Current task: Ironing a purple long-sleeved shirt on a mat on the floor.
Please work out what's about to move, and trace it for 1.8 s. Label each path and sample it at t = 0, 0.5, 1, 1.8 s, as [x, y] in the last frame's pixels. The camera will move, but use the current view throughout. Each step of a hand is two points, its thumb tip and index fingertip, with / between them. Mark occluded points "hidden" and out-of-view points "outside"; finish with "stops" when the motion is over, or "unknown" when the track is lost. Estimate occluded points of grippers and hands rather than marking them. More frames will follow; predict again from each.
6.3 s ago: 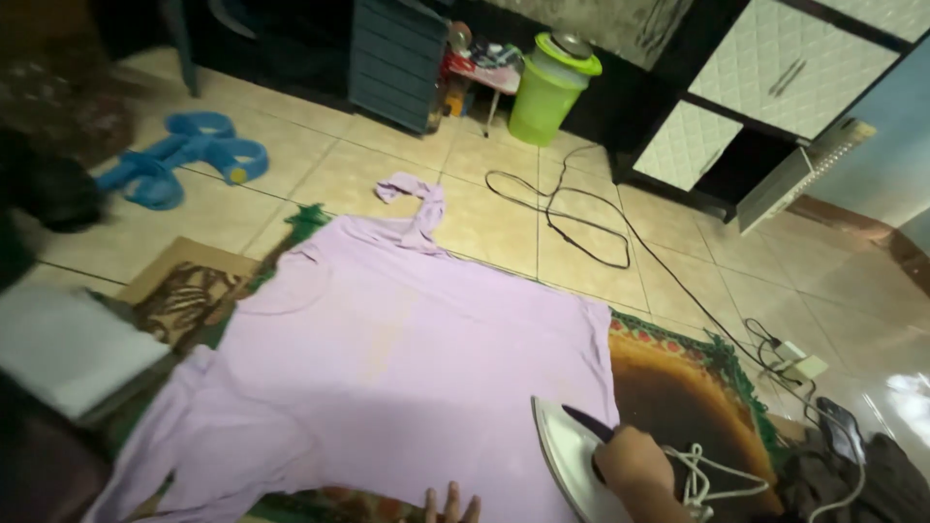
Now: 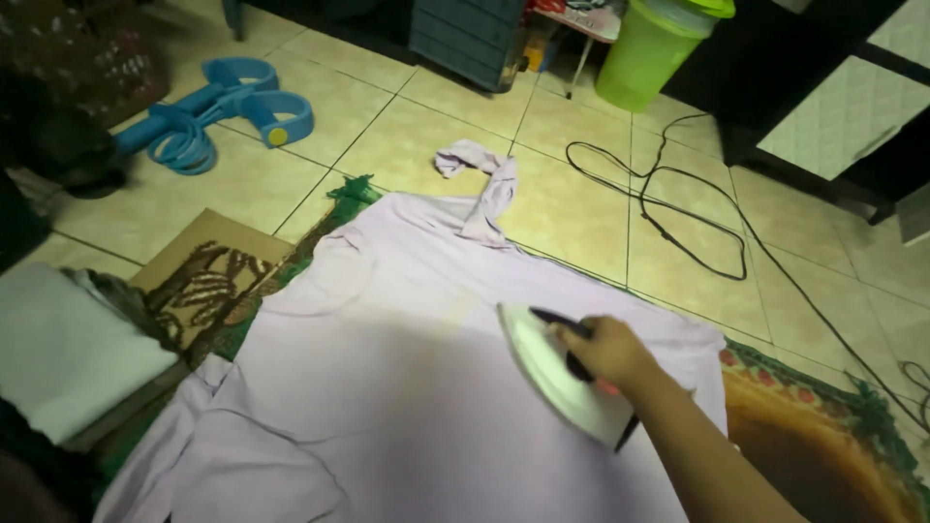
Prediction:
white and black clothes iron: [568, 373] [527, 359] [561, 460] outside
right hand: [551, 329]/[578, 359] [515, 316]/[539, 336] [544, 417]/[574, 441] [709, 496]/outside

